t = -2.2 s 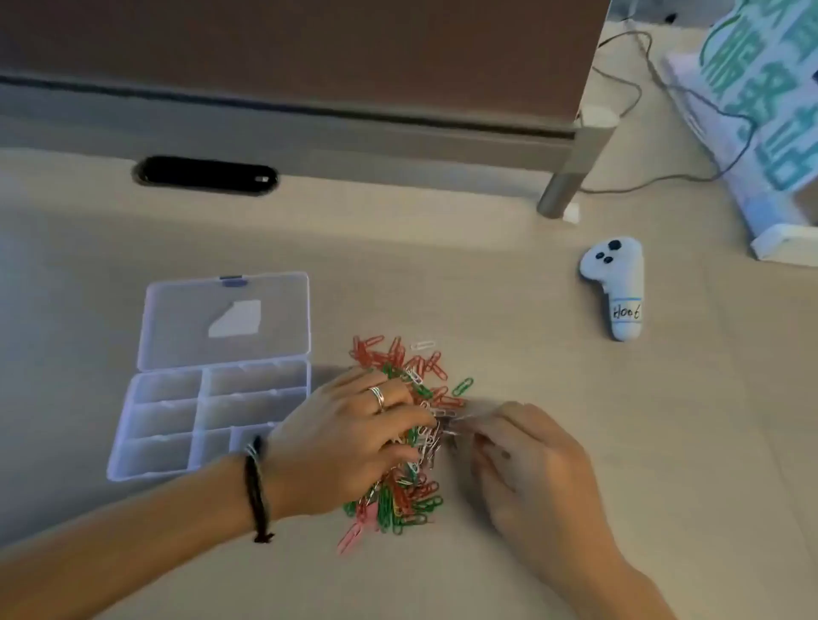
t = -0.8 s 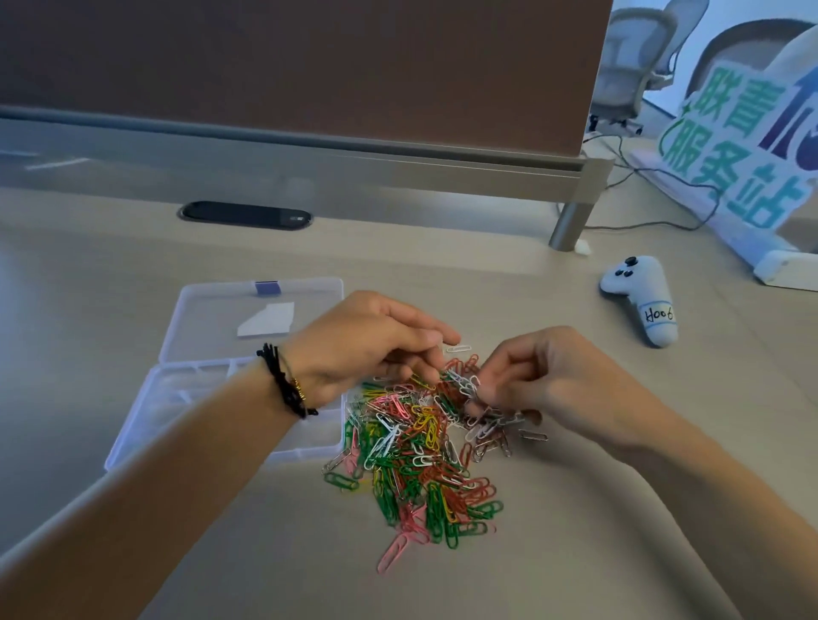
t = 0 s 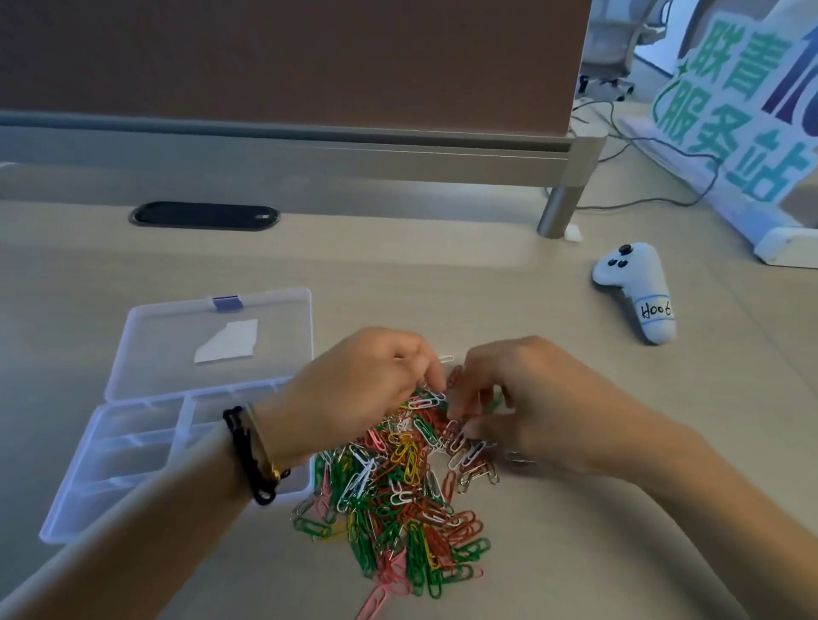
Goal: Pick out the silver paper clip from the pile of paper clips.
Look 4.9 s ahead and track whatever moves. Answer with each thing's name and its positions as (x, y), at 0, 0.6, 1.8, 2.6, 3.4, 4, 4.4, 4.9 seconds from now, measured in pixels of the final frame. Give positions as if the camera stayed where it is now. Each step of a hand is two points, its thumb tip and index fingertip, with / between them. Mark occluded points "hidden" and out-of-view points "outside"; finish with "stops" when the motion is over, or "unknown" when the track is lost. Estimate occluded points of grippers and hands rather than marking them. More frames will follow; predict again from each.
bunch of silver-white paper clips: hidden hidden hidden hidden hidden (459, 398) (398, 400) hidden
bunch of silver-white paper clips: hidden hidden (505, 355) (501, 436) hidden hidden (581, 387) hidden
left hand: (423, 352)/(428, 395) (441, 392)/(436, 389) (449, 338)/(442, 333) (501, 455)/(476, 439) (466, 392)/(459, 416) (460, 388)/(468, 430) (432, 369)/(417, 405) (489, 463)/(454, 446)
right hand: (462, 436)/(452, 420) (477, 412)/(466, 412) (502, 350)/(494, 358) (502, 439)/(489, 424) (512, 422)/(505, 411) (529, 438)/(554, 439) (563, 391)/(574, 398) (491, 417)/(486, 433)

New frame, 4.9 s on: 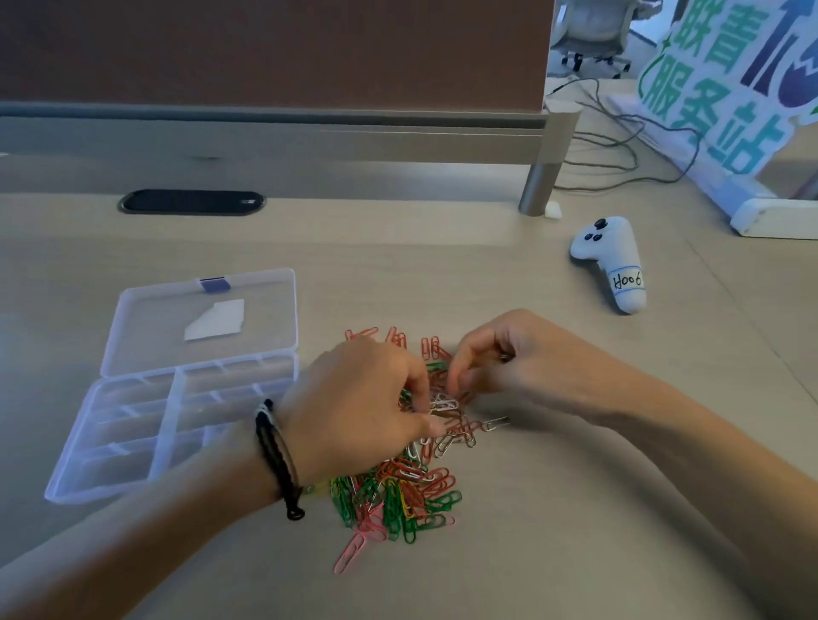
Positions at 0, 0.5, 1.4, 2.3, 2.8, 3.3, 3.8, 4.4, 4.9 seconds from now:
bunch of silver-white paper clips: hidden hidden hidden hidden (345, 381) (274, 333) hidden hidden hidden
bunch of silver-white paper clips: hidden hidden hidden (424, 377) (431, 353) hidden hidden hidden hidden
left hand: (460, 424)/(428, 410) (427, 388)/(424, 387) (373, 337)/(319, 380) (363, 428)/(341, 407) (352, 379)/(330, 400) (302, 304)/(270, 339) (367, 360)/(346, 399) (385, 423)/(378, 415) (357, 423)/(373, 418)
right hand: (464, 382)/(457, 396) (455, 379)/(460, 385) (374, 377)/(400, 409) (370, 392)/(382, 406) (378, 373)/(440, 371) (399, 330)/(395, 363) (385, 451)/(417, 426) (402, 388)/(451, 412) (421, 381)/(417, 419)

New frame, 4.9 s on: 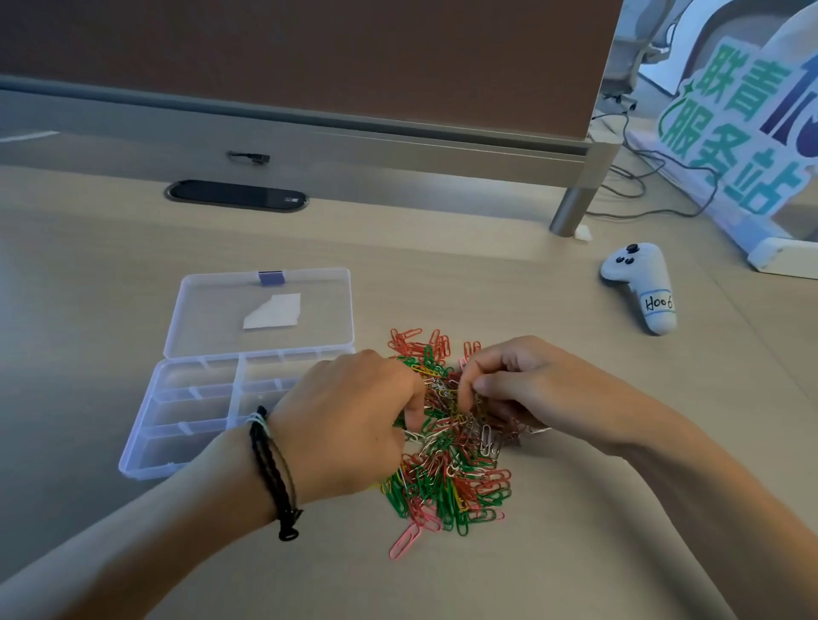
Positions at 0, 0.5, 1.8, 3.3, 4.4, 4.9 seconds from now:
left hand: (411, 415)/(426, 412) (427, 358)/(416, 383) (432, 448)/(432, 432) (493, 385)/(468, 393) (514, 417)/(504, 405) (512, 381)/(507, 389)
right hand: (473, 380)/(470, 415) (443, 427)/(462, 433) (468, 435)/(464, 425) (519, 337)/(551, 355) (545, 396)/(539, 411) (555, 388)/(553, 397)

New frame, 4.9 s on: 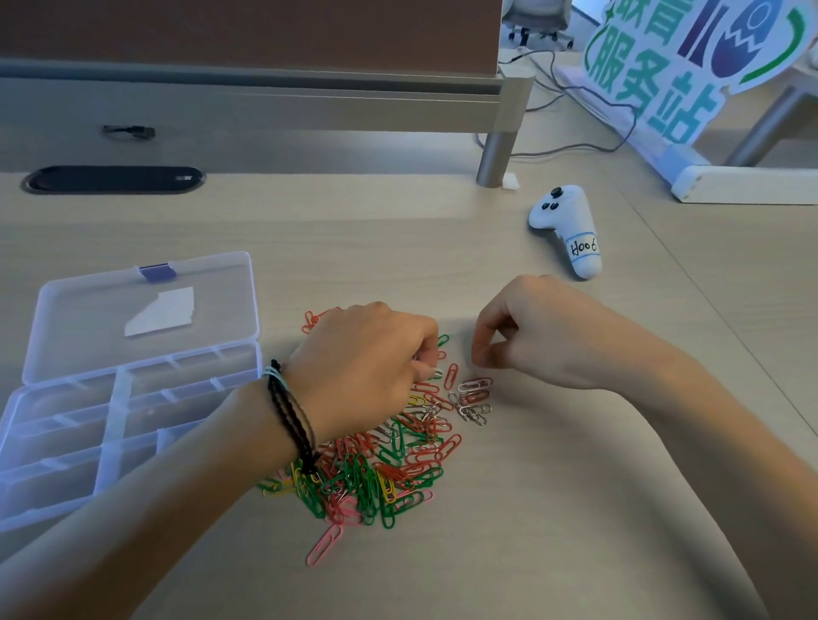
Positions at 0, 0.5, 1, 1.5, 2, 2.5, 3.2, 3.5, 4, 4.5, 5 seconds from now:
bunch of silver-white paper clips: hidden (383, 333) (346, 317) hidden hidden hidden (382, 330) (355, 309) hidden hidden hidden
bunch of silver-white paper clips: hidden hidden (496, 316) (488, 338) hidden hidden hidden hidden (457, 339) hidden hidden
left hand: (434, 352)/(428, 361) (418, 308)/(387, 328) (386, 278)/(373, 305) (404, 306)/(342, 344) (385, 370)/(378, 363) (380, 345)/(374, 348) (379, 314)/(357, 346) (379, 307)/(376, 333) (354, 396)/(358, 378) (360, 361)/(352, 368) (361, 390)/(366, 382)
right hand: (479, 352)/(477, 362) (463, 372)/(470, 371) (467, 306)/(494, 316) (450, 298)/(481, 321) (444, 380)/(445, 379) (410, 358)/(403, 344) (422, 300)/(445, 329) (372, 295)/(398, 336) (405, 296)/(440, 331) (411, 365)/(408, 371) (399, 369)/(384, 353)

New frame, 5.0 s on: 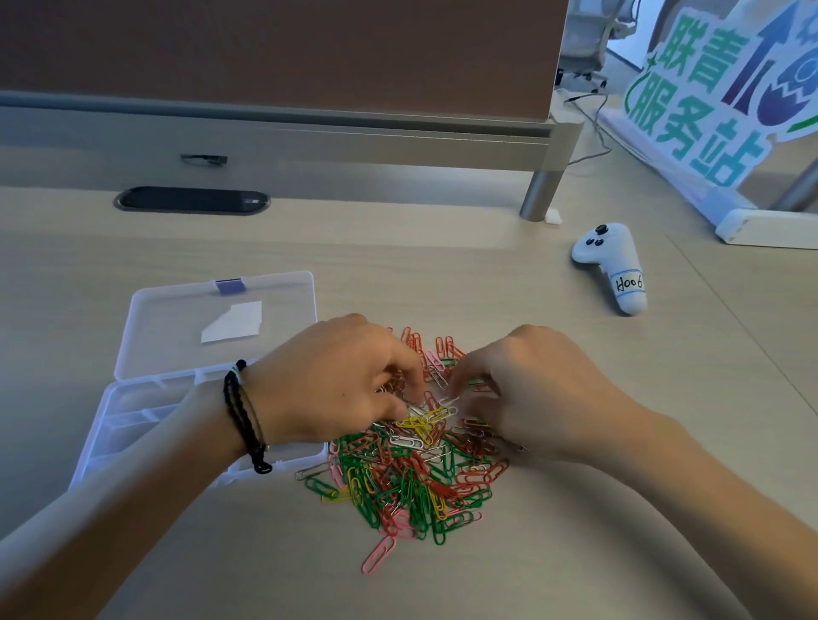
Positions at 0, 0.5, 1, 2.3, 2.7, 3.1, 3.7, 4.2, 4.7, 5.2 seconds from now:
bunch of silver-white paper clips: hidden hidden hidden hidden (422, 408) (409, 399) (365, 400) hidden hidden hidden
bunch of silver-white paper clips: hidden hidden hidden hidden hidden hidden (543, 362) (443, 368) hidden hidden
left hand: (416, 407)/(421, 400) (427, 399)/(409, 396) (425, 341)/(425, 375) (407, 428)/(407, 432) (419, 392)/(397, 426) (412, 384)/(394, 410) (404, 372)/(386, 392) (378, 383)/(378, 412) (386, 394)/(371, 386) (356, 363)/(357, 380)
right hand: (451, 390)/(436, 373) (457, 389)/(457, 378) (497, 380)/(517, 378) (483, 457)/(467, 454) (479, 456)/(469, 441) (504, 461)/(522, 455) (507, 345)/(540, 365) (432, 365)/(418, 376) (402, 396)/(404, 395) (392, 390)/(406, 388)

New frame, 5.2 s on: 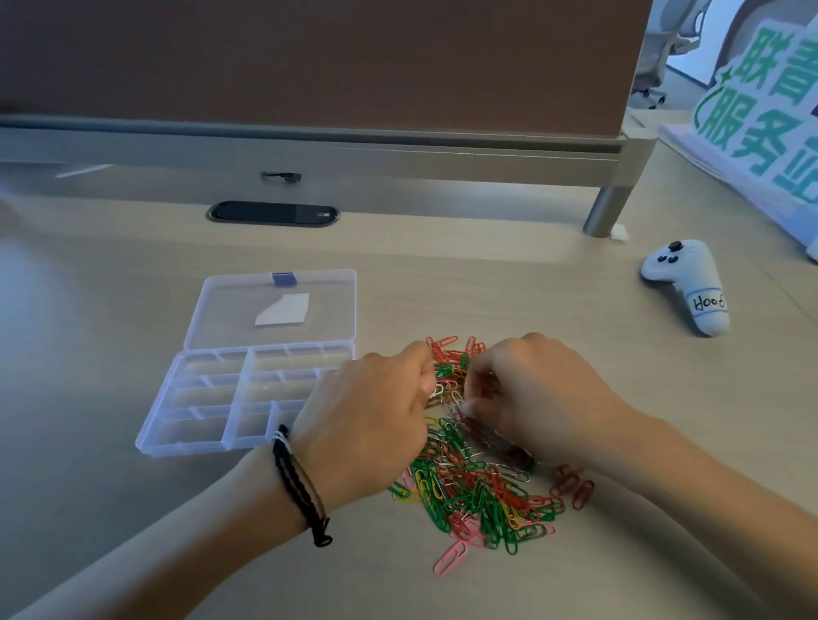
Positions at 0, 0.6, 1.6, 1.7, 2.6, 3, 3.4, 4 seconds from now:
bunch of silver-white paper clips: hidden (388, 392) (473, 391) (481, 391) (432, 390) hidden hidden hidden
left hand: (430, 367)/(431, 384) (435, 344)/(411, 378) (454, 402)/(455, 409) (477, 390)/(457, 403) (490, 347)/(456, 382) (479, 331)/(435, 372) (484, 363)/(465, 361) (478, 357)/(475, 353)
right hand: (460, 396)/(473, 396) (467, 395)/(478, 400) (522, 387)/(527, 398) (522, 389)/(527, 398) (523, 421)/(531, 418) (510, 408)/(521, 395) (491, 403)/(498, 394) (528, 421)/(543, 425)

